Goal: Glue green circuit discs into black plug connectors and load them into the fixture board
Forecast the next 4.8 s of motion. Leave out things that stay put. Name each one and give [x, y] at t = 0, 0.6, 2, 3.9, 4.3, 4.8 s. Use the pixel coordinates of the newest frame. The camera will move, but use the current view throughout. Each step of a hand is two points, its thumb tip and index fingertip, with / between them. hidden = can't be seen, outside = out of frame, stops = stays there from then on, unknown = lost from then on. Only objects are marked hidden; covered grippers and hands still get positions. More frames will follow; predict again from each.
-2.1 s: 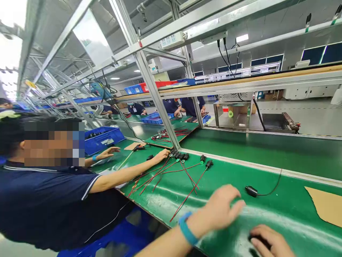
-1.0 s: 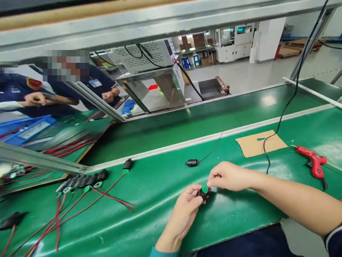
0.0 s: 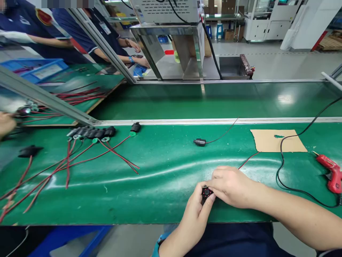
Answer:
black plug connector with green disc and red wire: [206, 193] [208, 190] [206, 187] [220, 185] [218, 185] [228, 163]
red hot glue gun: [332, 169] [332, 169] [332, 169] [335, 172] [338, 170] [335, 149]
left hand: [214, 193]/[216, 190] [213, 187]/[216, 194] [207, 189]/[210, 181] [222, 176]/[226, 180] [219, 171]/[226, 178] [231, 149]/[235, 158]
right hand: [211, 188]/[208, 190] [212, 186]/[213, 190] [215, 190]/[212, 192] [331, 174]/outside [338, 169]/[341, 179] [331, 159]/[323, 156]

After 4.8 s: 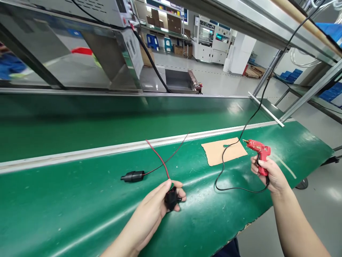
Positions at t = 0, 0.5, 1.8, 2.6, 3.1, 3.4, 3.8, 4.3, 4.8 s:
black plug connector with green disc and red wire: [172, 199] [171, 200] [172, 205] [174, 213] [174, 214] [174, 214] stops
red hot glue gun: [261, 151] [238, 155] [261, 153] [200, 195] [199, 195] [200, 195] [197, 200] stops
left hand: [175, 179]/[183, 187] [172, 182]/[183, 189] [173, 185]/[184, 193] [176, 186]/[188, 200] [175, 187]/[189, 201] [176, 187]/[189, 201] [177, 187]/[191, 197] [176, 189]/[189, 190] [176, 189]/[188, 188]
right hand: [258, 161]/[255, 159] [236, 166]/[233, 162] [256, 164]/[252, 164] [205, 209]/[200, 208] [203, 207]/[198, 208] [205, 209]/[199, 208] [205, 209]/[199, 210] [206, 211]/[201, 212] [207, 210]/[202, 212]

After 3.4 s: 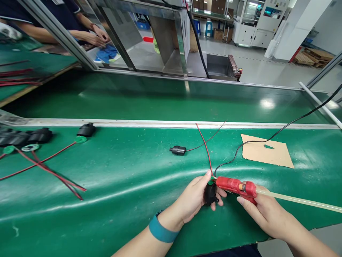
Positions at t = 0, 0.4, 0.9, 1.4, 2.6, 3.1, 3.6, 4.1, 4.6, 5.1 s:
black plug connector with green disc and red wire: [210, 194] [211, 193] [211, 194] [211, 194] [211, 199] [212, 201] [213, 197] [211, 199] [211, 201] [209, 198]
red hot glue gun: [238, 187] [237, 191] [238, 193] [240, 194] [299, 174] stops
left hand: [214, 171]/[223, 187] [215, 171]/[225, 184] [215, 172]/[223, 176] [214, 172]/[222, 174] [219, 198]/[218, 210] [215, 204]/[220, 197] [212, 193]/[217, 200] [213, 199]/[218, 203] [215, 200]/[218, 203] [214, 197]/[217, 194]
right hand: [240, 202]/[234, 198] [242, 202]/[235, 201] [243, 204]/[238, 204] [245, 204]/[238, 204] [218, 194]/[224, 198] [222, 202]/[230, 209] [221, 196]/[224, 202] [218, 204]/[221, 208] [214, 208]/[221, 211] [225, 202]/[222, 196]

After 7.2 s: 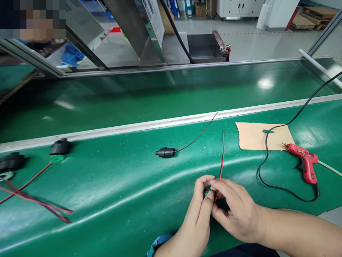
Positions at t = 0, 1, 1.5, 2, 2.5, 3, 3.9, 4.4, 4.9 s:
black plug connector with green disc and red wire: [209, 193] [209, 194] [204, 190] [199, 188] [169, 172] [160, 168] stops
black plug connector with green disc and red wire: hidden hidden hidden hidden hidden hidden [131, 195] [191, 190] [201, 186]
left hand: [210, 188]/[214, 178] [208, 200]/[213, 181] [204, 191]/[210, 183] [199, 189]/[207, 183] [175, 178]/[171, 166] [94, 144]/[94, 133] [126, 203]/[133, 191] [206, 184]/[196, 183] [212, 190]/[207, 183]
right hand: [218, 199]/[210, 183] [216, 200]/[206, 195] [216, 201]/[212, 186] [212, 198]/[208, 191] [193, 183]/[187, 170] [185, 184]/[185, 172] outside/[135, 225] [206, 198]/[209, 191] [212, 185]/[211, 179]

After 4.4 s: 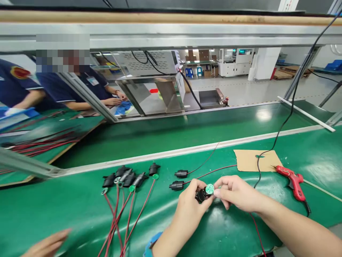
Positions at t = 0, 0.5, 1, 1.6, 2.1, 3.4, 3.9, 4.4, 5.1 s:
black plug connector with green disc and red wire: [201, 195] [208, 196] [208, 196] [212, 202] [212, 208] [200, 204] [202, 205] [204, 205] [205, 207]
red hot glue gun: [292, 178] [292, 178] [292, 178] [292, 178] [292, 178] [292, 178] [292, 178] [303, 168] [236, 190]
left hand: [212, 194]/[205, 192] [216, 201]/[212, 197] [213, 201]/[213, 194] [218, 211]/[222, 198] [213, 195]/[220, 208] [199, 189]/[209, 196] [199, 188]/[210, 194] [200, 189]/[214, 194] [204, 190]/[219, 206]
right hand: [212, 193]/[214, 196] [216, 193]/[215, 191] [217, 196]/[223, 201] [212, 198]/[225, 205] [222, 191]/[221, 198] [203, 192]/[208, 196] [282, 175]/[289, 184] [298, 176]/[299, 181] [237, 204]/[232, 199]

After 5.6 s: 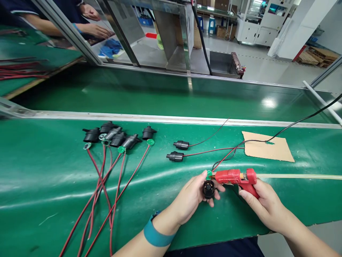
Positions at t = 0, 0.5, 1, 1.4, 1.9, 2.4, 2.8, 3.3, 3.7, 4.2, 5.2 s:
black plug connector with green disc and red wire: [208, 188] [209, 189] [208, 189] [208, 190] [207, 191] [208, 190] [209, 190] [209, 190] [206, 188] [209, 196] [209, 186]
red hot glue gun: [237, 178] [237, 178] [238, 181] [239, 175] [242, 170] [241, 170] [239, 173] [245, 177] [313, 173] stops
left hand: [209, 170]/[223, 183] [210, 170]/[223, 187] [211, 171]/[224, 186] [210, 171]/[225, 193] [210, 171]/[225, 194] [210, 170]/[224, 183] [211, 172]/[223, 191] [210, 171]/[222, 191] [209, 170]/[217, 188] [216, 180]/[221, 198] [212, 186]/[216, 187]
right hand: [242, 193]/[238, 191] [243, 194]/[238, 190] [244, 198]/[239, 194] [245, 191]/[239, 186] [248, 184]/[243, 183] [246, 185]/[239, 178] [246, 188]/[241, 186] [254, 193]/[255, 198] [314, 182]/[309, 187] [218, 173]/[217, 177] [223, 191]/[217, 191]

